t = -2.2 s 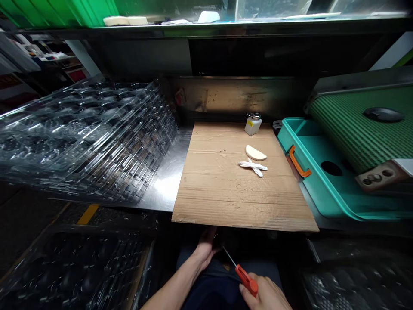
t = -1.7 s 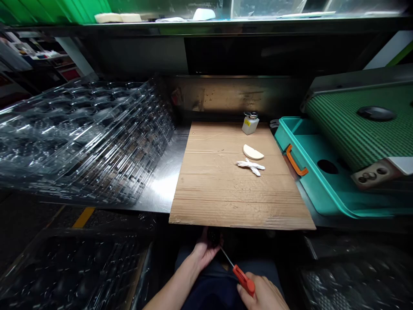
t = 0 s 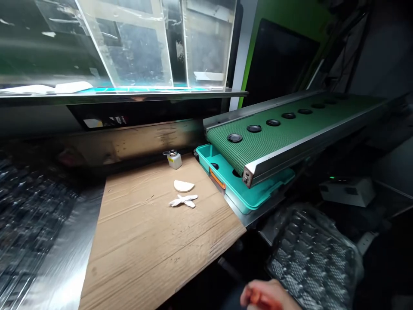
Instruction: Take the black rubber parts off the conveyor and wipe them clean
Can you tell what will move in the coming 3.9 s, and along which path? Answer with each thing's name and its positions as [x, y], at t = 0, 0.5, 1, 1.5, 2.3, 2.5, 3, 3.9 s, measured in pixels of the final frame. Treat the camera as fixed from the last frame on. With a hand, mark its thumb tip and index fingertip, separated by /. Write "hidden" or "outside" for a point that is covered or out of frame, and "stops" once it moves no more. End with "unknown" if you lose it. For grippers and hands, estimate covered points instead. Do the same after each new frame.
stack of black rubber parts: hidden hidden outside [138, 305] [129, 271] [132, 266] [135, 261] [101, 308]

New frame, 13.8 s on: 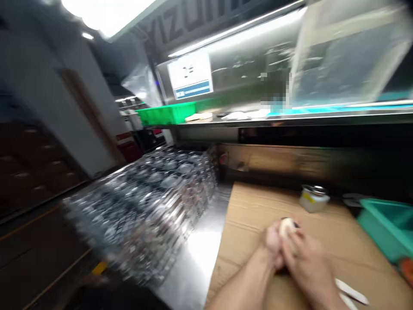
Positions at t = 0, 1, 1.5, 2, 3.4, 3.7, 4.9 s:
round black rubber part: [289, 226] [291, 224] [288, 227] [293, 227] [296, 222] [287, 224] [272, 256]
cream half-round sponge: [287, 227] [296, 238] [293, 228] [299, 223] [332, 232] [318, 226] [341, 228]
left hand: [283, 216]/[300, 220] [289, 215]/[299, 216] [291, 217]/[301, 217] [292, 217]/[303, 218] [315, 235]/[282, 198] [290, 217]/[284, 207] [294, 258]/[289, 253]
right hand: [287, 234]/[285, 221] [302, 229]/[297, 230] [307, 222]/[303, 220] [312, 222]/[310, 222] [339, 227]/[340, 229] [323, 225]/[319, 221] [357, 228]/[350, 224]

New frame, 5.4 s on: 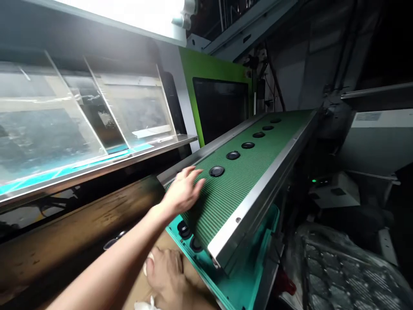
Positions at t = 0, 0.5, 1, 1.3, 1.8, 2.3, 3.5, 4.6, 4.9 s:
round black rubber part: [189, 202] [170, 221] outside outside outside outside outside outside outside
cream half-round sponge: [148, 263] outside outside outside outside outside outside outside outside
left hand: [206, 185]/[202, 175] [172, 218]/[173, 207] outside outside outside outside outside outside outside
right hand: [150, 261]/[151, 258] [154, 264]/[156, 260] outside outside outside outside outside [127, 289]/[139, 275] outside/[106, 305]

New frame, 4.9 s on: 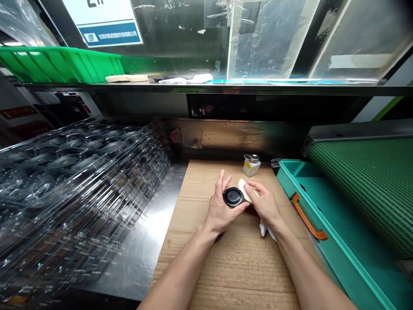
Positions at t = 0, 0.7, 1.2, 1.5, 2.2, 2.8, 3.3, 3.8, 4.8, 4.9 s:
round black rubber part: [234, 197] [221, 187] [223, 190] [231, 204] [238, 209] [205, 176] hidden hidden [205, 175] [205, 175]
round black rubber part: hidden outside outside outside outside outside outside outside [228, 195] [230, 195]
cream half-round sponge: [245, 189] [271, 185] [271, 192] [271, 192] [271, 192] [276, 186] hidden hidden [243, 181] [233, 196]
twisted white cloth: [265, 227] [265, 227] [269, 221] [251, 211] [251, 224] [272, 217] stops
left hand: [248, 204]/[224, 173] [220, 191]/[221, 184] [221, 193]/[223, 188] [232, 198]/[230, 196] [238, 203]/[239, 199] [206, 172]/[207, 171] outside outside [227, 187]/[234, 183] [227, 187]/[233, 184]
right hand: [247, 186]/[244, 182] [269, 182]/[268, 181] [254, 206]/[257, 210] [241, 198]/[238, 199] [242, 203]/[241, 207] [263, 189]/[263, 193] [259, 190]/[260, 182] [261, 187]/[258, 179] [232, 196]/[230, 187] [230, 198]/[227, 188]

